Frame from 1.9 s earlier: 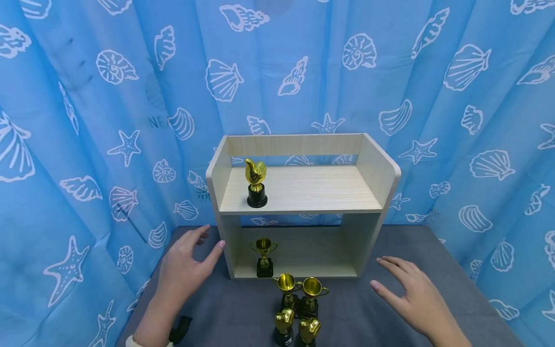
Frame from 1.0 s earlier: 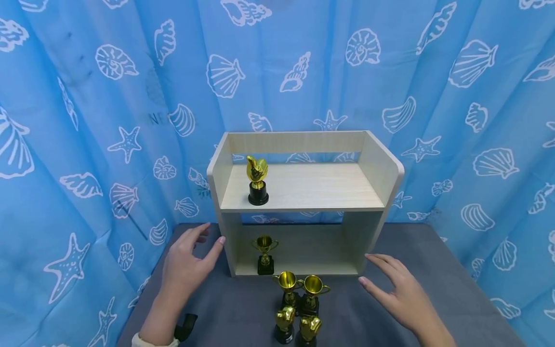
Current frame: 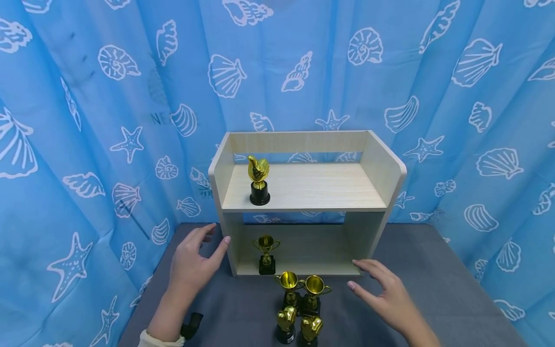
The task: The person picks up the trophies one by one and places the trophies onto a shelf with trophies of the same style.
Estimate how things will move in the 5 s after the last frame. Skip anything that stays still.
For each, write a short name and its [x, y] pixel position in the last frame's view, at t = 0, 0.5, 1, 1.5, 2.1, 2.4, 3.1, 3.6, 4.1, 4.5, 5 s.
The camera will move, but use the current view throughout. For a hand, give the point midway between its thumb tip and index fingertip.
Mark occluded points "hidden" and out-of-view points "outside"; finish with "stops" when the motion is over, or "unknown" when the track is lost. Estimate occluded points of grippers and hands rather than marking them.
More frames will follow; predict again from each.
left hand: [228, 233] [228, 230] [229, 229] [229, 228] [227, 226] [228, 225] [230, 221] [231, 217] [230, 214] [232, 210] [232, 207]
right hand: [355, 272] [347, 275] [343, 278] [338, 281] [332, 285] [330, 286] [326, 288] [323, 288] stops

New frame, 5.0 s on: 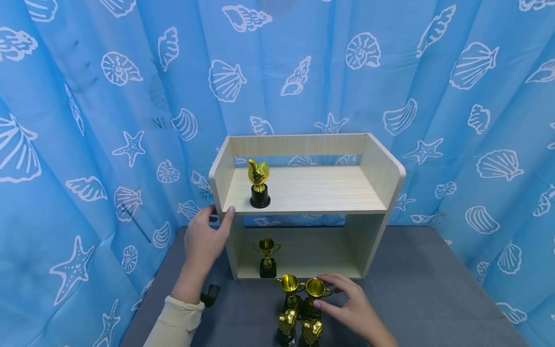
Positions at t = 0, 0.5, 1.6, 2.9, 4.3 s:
gold cup trophy with black base: [313, 297] [313, 297] [314, 297] [320, 292] [316, 275]
left hand: [233, 210] [234, 208] [234, 199] [232, 194] [232, 194]
right hand: [321, 289] [320, 289] [317, 287] [324, 282] [321, 266]

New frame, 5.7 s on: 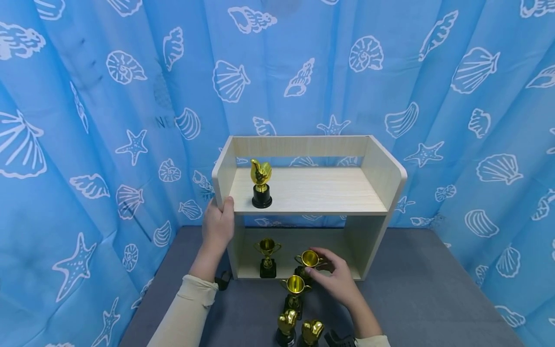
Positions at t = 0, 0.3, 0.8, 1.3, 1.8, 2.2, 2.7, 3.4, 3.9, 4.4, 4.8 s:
gold cup trophy with black base: [308, 266] [306, 264] [303, 263] [302, 262] [302, 260] stops
right hand: [313, 259] [311, 258] [307, 257] [306, 255] [306, 253] [306, 250] [306, 248] [307, 246] [309, 246] [315, 247] [318, 247]

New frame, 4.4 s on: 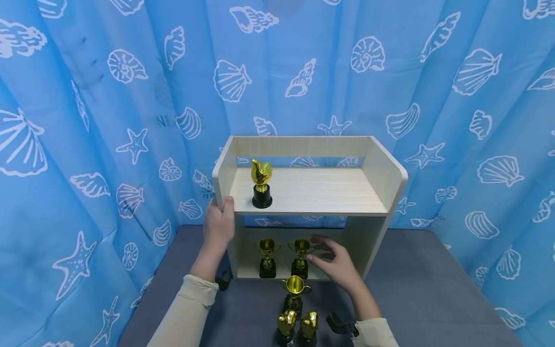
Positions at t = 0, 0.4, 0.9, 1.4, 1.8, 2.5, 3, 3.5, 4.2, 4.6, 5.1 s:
right hand: [315, 247] [318, 247] [318, 250] [315, 254] [312, 256] [306, 263] [303, 268] [304, 271] [303, 277] [300, 280] [300, 285]

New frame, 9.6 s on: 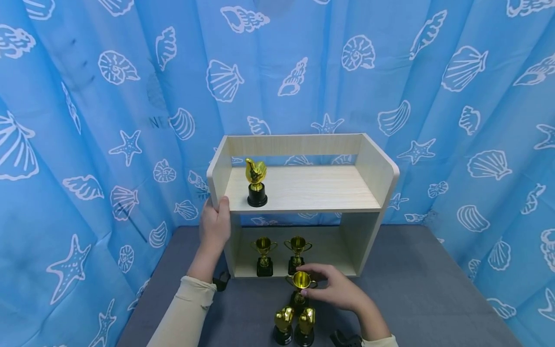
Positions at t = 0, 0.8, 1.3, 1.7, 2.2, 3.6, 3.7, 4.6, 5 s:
gold cup trophy with black base: [300, 289] [306, 287] [309, 286] [313, 283] [318, 277] [330, 263] [330, 262] stops
right hand: [305, 280] [310, 277] [314, 276] [318, 272] [324, 266] [335, 253] [335, 252] [333, 251] [333, 248]

